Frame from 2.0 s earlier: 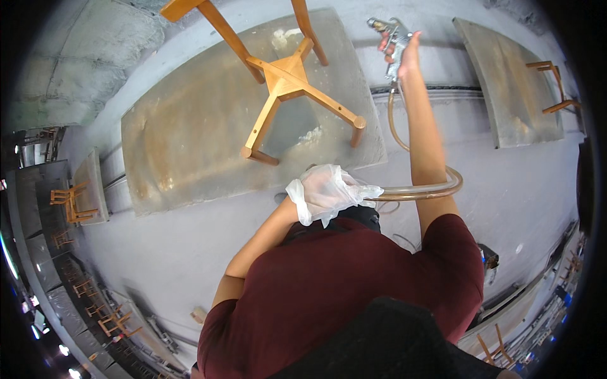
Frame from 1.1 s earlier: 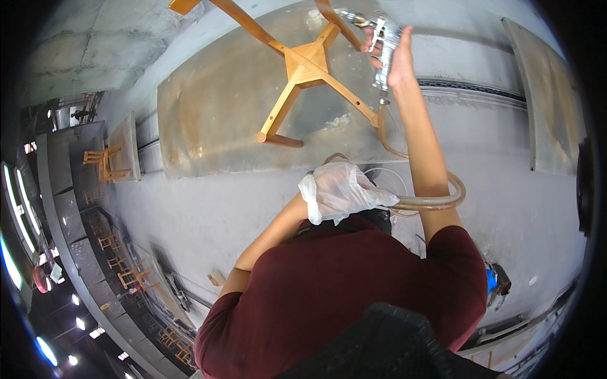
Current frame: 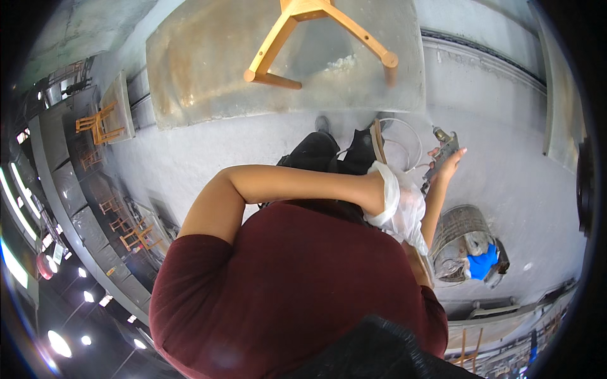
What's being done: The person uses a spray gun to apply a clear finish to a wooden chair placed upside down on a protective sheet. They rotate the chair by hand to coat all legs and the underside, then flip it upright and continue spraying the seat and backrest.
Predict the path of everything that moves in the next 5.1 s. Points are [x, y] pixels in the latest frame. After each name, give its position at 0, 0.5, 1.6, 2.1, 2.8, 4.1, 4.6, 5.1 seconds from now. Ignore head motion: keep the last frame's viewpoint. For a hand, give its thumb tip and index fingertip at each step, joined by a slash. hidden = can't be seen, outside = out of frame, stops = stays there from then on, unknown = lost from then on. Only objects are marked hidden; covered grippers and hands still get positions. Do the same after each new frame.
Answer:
metal spray gun: [445, 150] [354, 107] [397, 157] [437, 178] [523, 239] hidden hidden hidden
translucent twin hose: [427, 270] [390, 231] [356, 271] [403, 283] [471, 266] [542, 301] hidden hidden
left hand: [401, 232]/[399, 221] [349, 216]/[344, 208] [324, 227]/[326, 222] [409, 266]/[404, 245] [561, 182]/[555, 198] unknown
right hand: [465, 147]/[442, 141] [379, 100]/[341, 105] [410, 176]/[392, 144] [455, 185]/[436, 169] [526, 245]/[522, 231] unknown

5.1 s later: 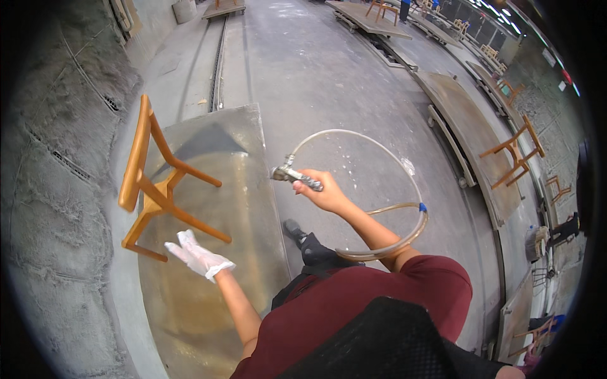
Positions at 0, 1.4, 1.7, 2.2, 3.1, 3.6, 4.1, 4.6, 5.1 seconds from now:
metal spray gun: [296, 177] [218, 153] [255, 159] [204, 202] [193, 229] [200, 209] [188, 195] [182, 174] [157, 114]
translucent twin hose: [417, 229] [282, 139] [317, 139] [264, 161] [255, 211] [261, 199] [252, 197] [273, 144] [275, 99]
wooden chair frame: [159, 194] [165, 216] [156, 235] [139, 255] [130, 250] [128, 248] [128, 246] [140, 222] [151, 213]
left hand: [184, 238]/[172, 243] [102, 236]/[106, 242] [146, 241]/[149, 253] [202, 248]/[206, 252] [183, 252]/[187, 254] [183, 256]/[187, 258] [186, 252]/[190, 255] [207, 239]/[213, 243] [223, 232]/[230, 236]
right hand: [293, 185]/[291, 178] [216, 139]/[216, 157] [249, 155]/[257, 166] [198, 202]/[207, 209] [189, 218]/[189, 231] [202, 200]/[196, 216] [187, 192]/[188, 201] [186, 178]/[187, 180] [164, 121]/[148, 110]

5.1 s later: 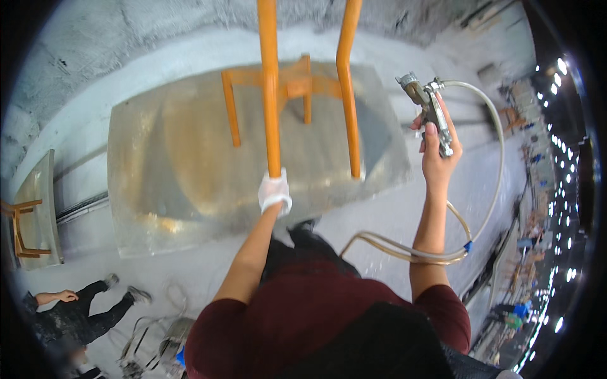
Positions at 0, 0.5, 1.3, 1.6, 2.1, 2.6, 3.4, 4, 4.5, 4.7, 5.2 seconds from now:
metal spray gun: [430, 106] [326, 54] [402, 87] [424, 104] [384, 229] [489, 187] [381, 186] [380, 166] [373, 128] [370, 139] [362, 202]
translucent twin hose: [446, 258] [434, 226] [405, 232] [411, 230] [369, 281] [465, 272] [414, 255] [438, 232] [409, 207] [402, 213] [421, 270]
wooden chair frame: [296, 82] [294, 76] [287, 84] [287, 82] [283, 98] [284, 117] [258, 121] stops
left hand: [284, 170]/[280, 176] [285, 167]/[277, 174] [274, 175]/[270, 180] [274, 171]/[271, 177] [271, 185]/[266, 188] [270, 187]/[268, 187] [365, 257]/[360, 254] [403, 250]/[391, 252] [389, 233]/[389, 239] [389, 238]/[386, 246] [402, 271]/[392, 271]
right hand: [422, 117]/[433, 93] [317, 76]/[324, 34] [394, 93]/[405, 79] [427, 107]/[416, 105] [397, 226]/[379, 228] [512, 193]/[483, 168] [395, 174]/[374, 180] [388, 159]/[376, 169] [388, 117]/[373, 116] [384, 135]/[367, 135] [369, 192]/[355, 200]

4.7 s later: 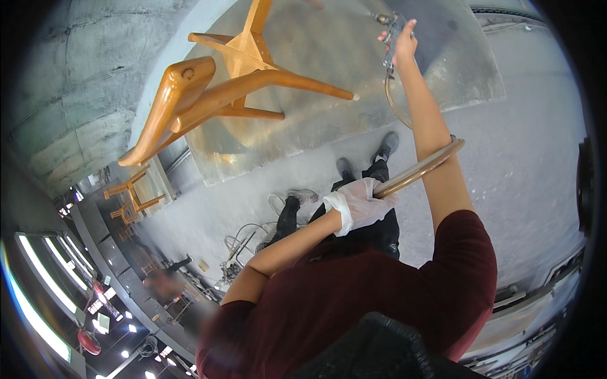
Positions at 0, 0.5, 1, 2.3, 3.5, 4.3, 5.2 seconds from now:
metal spray gun: [394, 30] [384, 129] [321, 157] [219, 253] [331, 201] [381, 173] [474, 149]
translucent twin hose: [436, 159] [422, 268] [331, 259] [246, 353] [322, 317] [368, 276] [401, 267]
wooden chair frame: [247, 57] [247, 57] [247, 57] [247, 57] [247, 57] [256, 81] [282, 47]
left hand: [388, 199]/[381, 210] [371, 260]/[364, 252] [288, 256]/[286, 250] [249, 289]/[255, 282] [154, 174]/[149, 163] [230, 197]/[211, 154] [368, 203]/[365, 204]
right hand: [413, 20]/[390, 24] [390, 115]/[377, 125] [330, 143]/[319, 151] [215, 235]/[242, 230] [320, 198]/[324, 203] [367, 172]/[381, 163] [502, 164]/[465, 125]

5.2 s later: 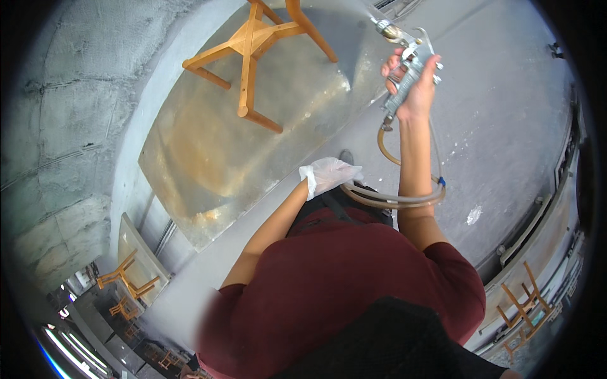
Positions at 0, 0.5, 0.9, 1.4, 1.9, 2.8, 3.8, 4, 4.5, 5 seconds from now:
metal spray gun: [408, 62] [376, 92] [332, 108] [349, 90] [324, 130] [288, 94] [329, 79] [303, 27] [354, 111] [453, 115]
translucent twin hose: [417, 201] [403, 186] [435, 171] [424, 187] [392, 184] [334, 142] [402, 172] [418, 154] [439, 215] [470, 221]
wooden chair frame: [252, 38] [252, 38] [252, 38] [252, 38] [252, 38] [255, 39] [238, 35] [237, 41] [253, 53] [278, 45]
left hand: [358, 171]/[356, 180] [358, 186]/[345, 197] [395, 187]/[375, 191] [380, 184]/[365, 192] [346, 146]/[343, 145] [260, 84]/[247, 82] [262, 83]/[238, 83] [262, 86]/[257, 94] [287, 106]/[288, 113] [333, 57]/[339, 65]
right hand: [430, 55]/[393, 52] [380, 80]/[370, 88] [333, 108]/[334, 117] [351, 91]/[344, 100] [325, 119]/[320, 133] [291, 83]/[282, 94] [322, 81]/[328, 79] [299, 40]/[308, 24] [349, 118]/[357, 111] [454, 111]/[445, 123]

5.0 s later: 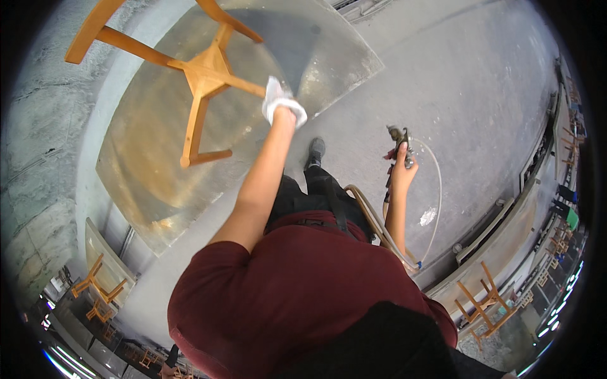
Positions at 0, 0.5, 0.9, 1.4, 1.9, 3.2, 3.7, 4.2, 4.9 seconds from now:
metal spray gun: [399, 147] [386, 110] [360, 125] [339, 120] [293, 108] [238, 174] [295, 130] [273, 135] [212, 176]
translucent twin hose: [403, 258] [409, 219] [396, 216] [420, 262] [376, 230] [292, 279] [272, 320] [300, 265] [206, 303]
wooden chair frame: [208, 73] [209, 103] stops
left hand: [272, 77]/[280, 84] [349, 162]/[343, 167] [348, 176]/[333, 195] [337, 230]/[315, 229] [311, 228]/[315, 241] [221, 263]/[223, 255] [206, 269]/[213, 261] [210, 245]/[214, 236] [154, 259]/[163, 253]
right hand: [401, 143]/[390, 154] [417, 110]/[372, 106] [367, 116]/[354, 126] [335, 130]/[343, 117] [286, 118]/[291, 120] [233, 180]/[244, 173] [284, 137]/[301, 130] [267, 139]/[282, 134] [207, 180]/[219, 176]

